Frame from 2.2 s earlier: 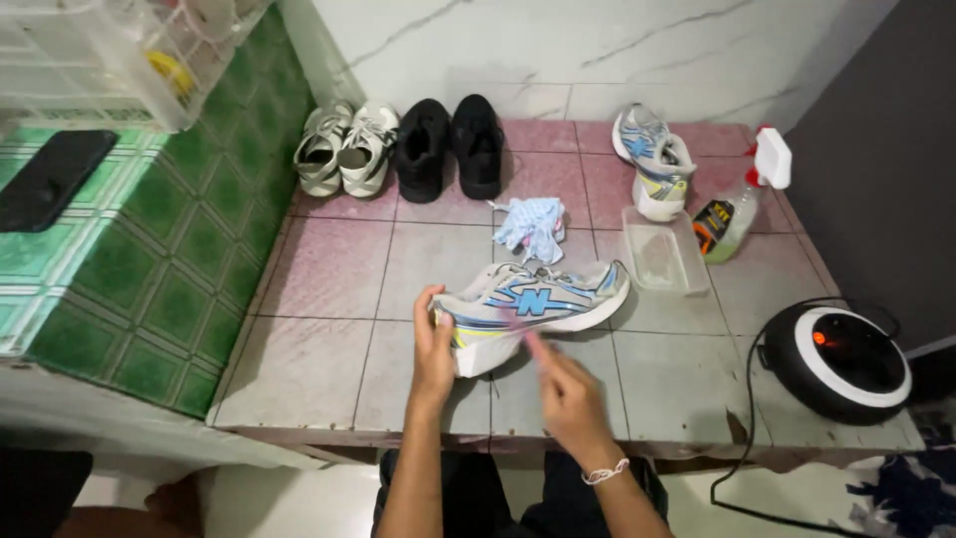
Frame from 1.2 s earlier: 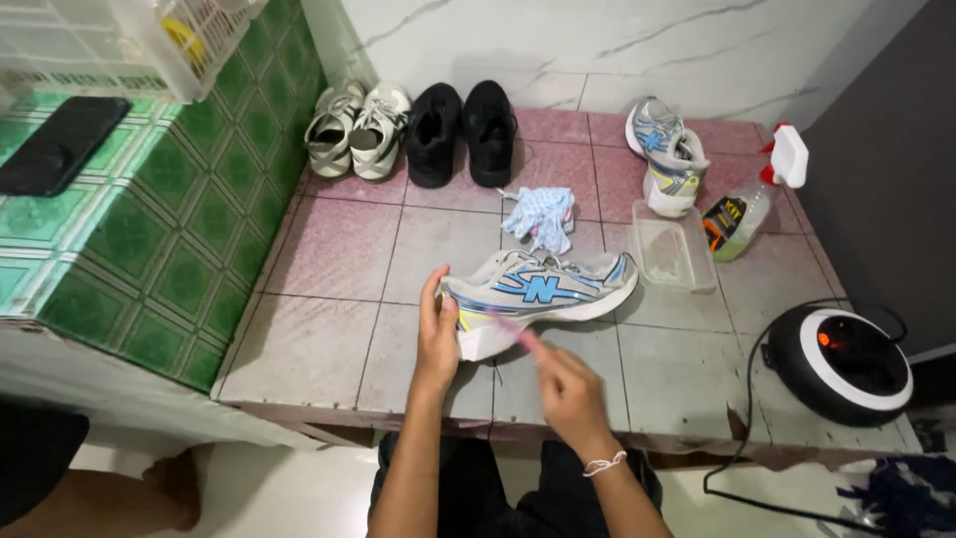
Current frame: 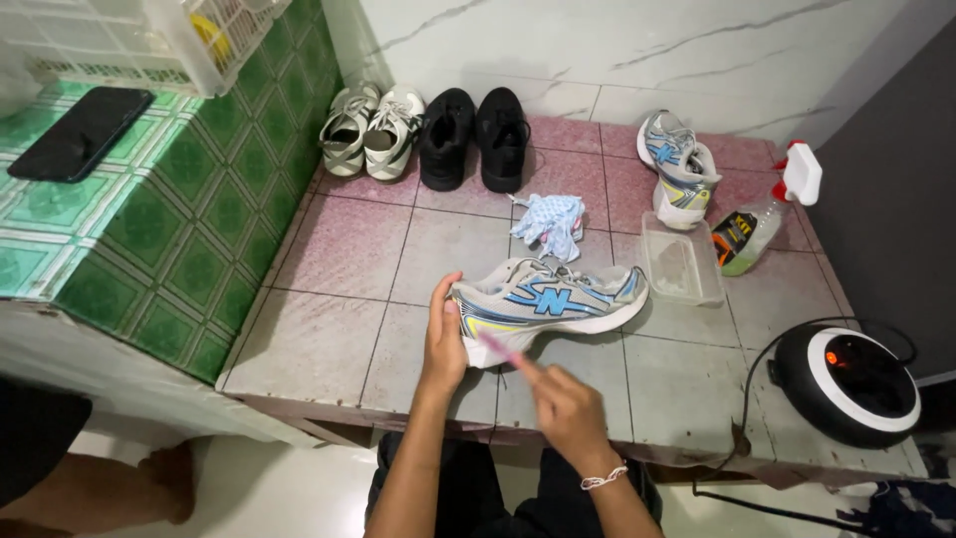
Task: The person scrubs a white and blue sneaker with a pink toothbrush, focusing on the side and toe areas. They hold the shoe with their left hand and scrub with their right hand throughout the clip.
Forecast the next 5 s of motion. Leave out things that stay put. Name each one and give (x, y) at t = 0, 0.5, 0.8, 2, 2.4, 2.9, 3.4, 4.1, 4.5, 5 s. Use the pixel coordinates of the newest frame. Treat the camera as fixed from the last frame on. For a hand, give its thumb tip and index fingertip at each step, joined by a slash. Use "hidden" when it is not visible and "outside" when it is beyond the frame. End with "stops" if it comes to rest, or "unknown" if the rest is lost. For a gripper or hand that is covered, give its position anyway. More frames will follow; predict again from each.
pink toothbrush: (509, 356) (517, 355) (523, 344) (643, 314) (660, 327) (639, 330) (628, 336) (634, 329) (633, 328) (624, 334)
right hand: (542, 382)/(516, 354) (544, 382)/(522, 350) (547, 380)/(529, 347) (649, 341)/(645, 313) (661, 357)/(663, 329) (647, 360)/(647, 331) (633, 362)/(632, 334) (635, 361)/(632, 333) (639, 360)/(642, 331) (633, 363)/(632, 333)

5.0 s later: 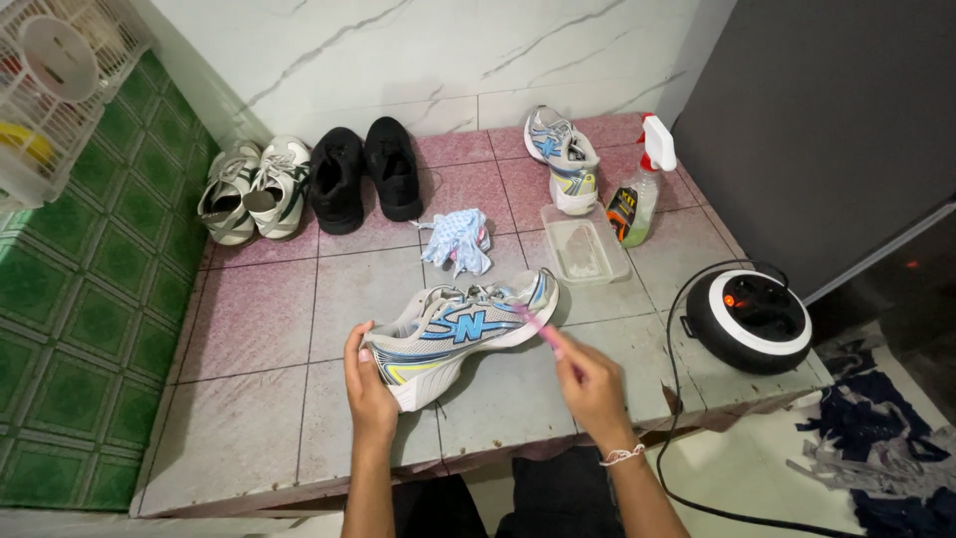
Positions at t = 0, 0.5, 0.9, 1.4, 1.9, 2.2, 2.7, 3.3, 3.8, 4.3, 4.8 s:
pink toothbrush: (544, 332) (533, 343) (539, 326) (539, 337) (524, 352) (524, 350) (534, 336) (525, 358) (532, 350) (538, 340) (532, 352)
right hand: (558, 358)/(551, 329) (549, 368)/(538, 336) (558, 356)/(549, 330) (555, 361)/(543, 330) (544, 376)/(531, 354) (544, 372)/(533, 353) (550, 362)/(537, 339) (541, 378)/(528, 350) (543, 369)/(531, 343) (551, 366)/(542, 338) (546, 372)/(535, 347)

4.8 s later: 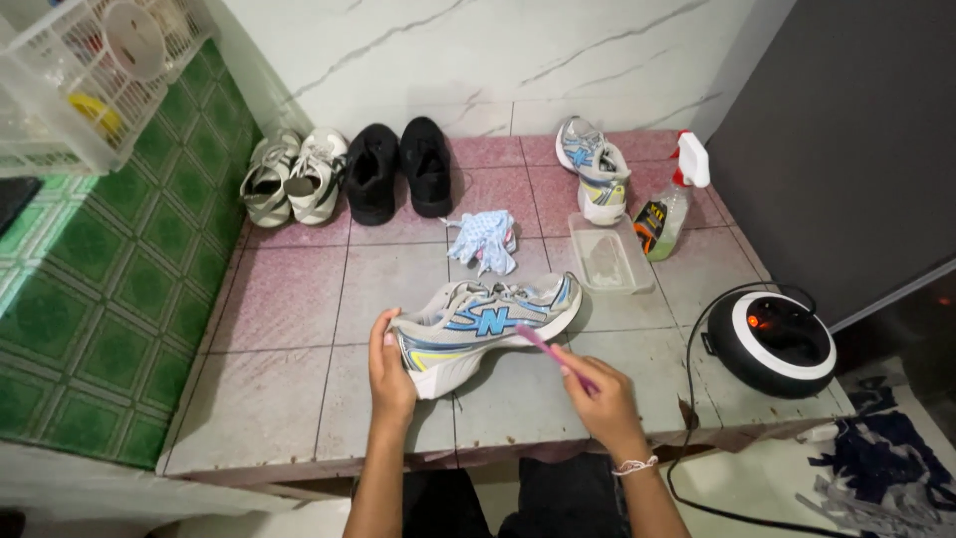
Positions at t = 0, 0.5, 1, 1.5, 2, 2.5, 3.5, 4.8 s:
white and blue sneaker: (485, 326) (487, 329) (495, 341) (495, 340) (496, 342) (498, 341) (494, 337) (491, 331)
pink toothbrush: (551, 354) (544, 359) (547, 352) (546, 344) (530, 359) (515, 375) (529, 352) (550, 365)
left hand: (387, 336)/(400, 313) (390, 338)/(403, 315) (402, 349)/(414, 326) (403, 351)/(415, 327) (402, 353)/(415, 328) (404, 353)/(414, 328) (400, 345)/(410, 323) (394, 340)/(406, 318)
right hand: (564, 375)/(555, 349) (560, 379)/(549, 351) (560, 376)/(549, 348) (555, 371)/(551, 342) (539, 379)/(531, 354) (524, 395)/(515, 368) (537, 375)/(535, 349) (567, 390)/(558, 365)

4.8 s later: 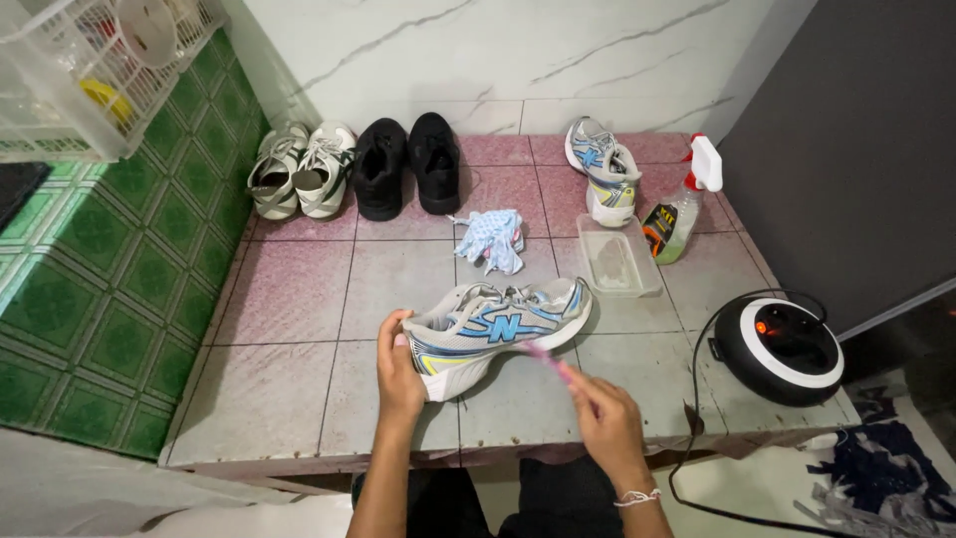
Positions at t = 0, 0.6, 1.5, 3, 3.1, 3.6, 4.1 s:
pink toothbrush: (556, 366) (565, 342) (625, 293) (512, 362) (514, 364) (514, 356) (487, 358)
right hand: (572, 392)/(564, 366) (575, 370)/(572, 341) (631, 325)/(633, 289) (546, 395)/(523, 362) (548, 395)/(525, 362) (548, 386)/(524, 355) (526, 386)/(496, 356)

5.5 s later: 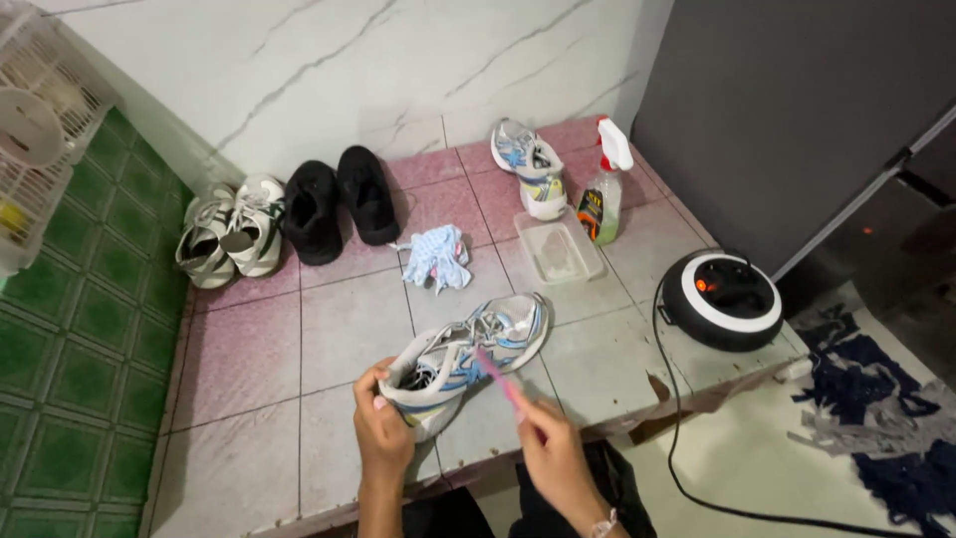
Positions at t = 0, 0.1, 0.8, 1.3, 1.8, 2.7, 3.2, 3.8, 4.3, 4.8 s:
white and blue sneaker: (462, 360) (465, 360) (458, 358) (459, 355) (460, 355) (455, 332) stops
pink toothbrush: (500, 380) (522, 371) (519, 350) (544, 360) (578, 300) (432, 355) (474, 355) (469, 353) (417, 360) (511, 356)
left hand: (379, 397)/(387, 372) (380, 398)/(391, 375) (411, 374)/(388, 340) (410, 367)/(382, 340) (412, 371)/(387, 343) (369, 358)/(370, 336) (364, 358)/(361, 327) stops
right hand: (519, 423)/(508, 383) (536, 408)/(529, 367) (541, 377)/(524, 345) (569, 395)/(555, 358) (590, 327)/(569, 290) (462, 383)/(442, 352) (511, 383)/(485, 352) (508, 384)/(479, 348) (456, 386)/(430, 360) (538, 383)/(522, 351)

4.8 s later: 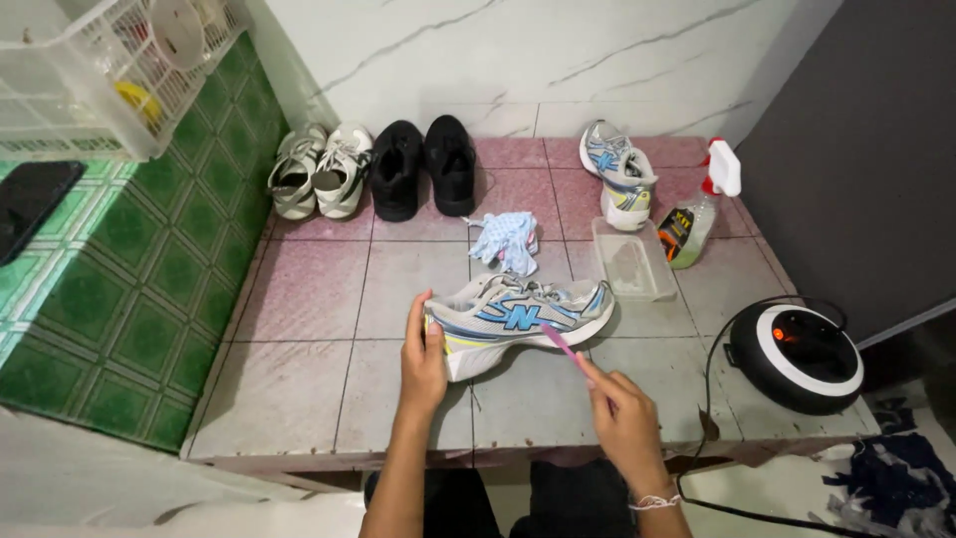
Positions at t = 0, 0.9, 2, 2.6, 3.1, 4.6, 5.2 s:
pink toothbrush: (569, 353) (476, 330) (561, 348) (461, 333) (633, 313) (587, 371) (581, 354)
right hand: (591, 386)/(582, 351) (510, 361)/(488, 331) (592, 384)/(572, 346) (505, 363)/(477, 336) (646, 349)/(643, 313) (591, 405)/(591, 367) (588, 390)/(588, 352)

